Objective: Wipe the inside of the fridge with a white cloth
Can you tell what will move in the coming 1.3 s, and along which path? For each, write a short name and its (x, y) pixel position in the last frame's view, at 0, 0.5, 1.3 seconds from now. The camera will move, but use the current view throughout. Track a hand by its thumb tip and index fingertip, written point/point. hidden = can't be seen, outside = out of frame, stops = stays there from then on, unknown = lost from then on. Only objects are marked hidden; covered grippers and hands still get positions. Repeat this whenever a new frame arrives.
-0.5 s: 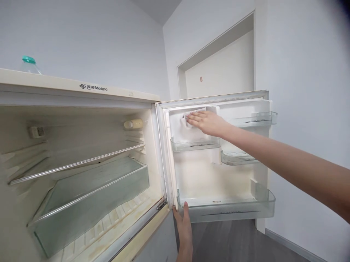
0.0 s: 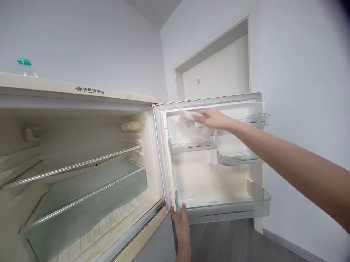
white cloth: (194, 124) (210, 109) (181, 129)
right hand: (195, 119)/(193, 120) (208, 121)/(202, 119) (185, 128)/(183, 131)

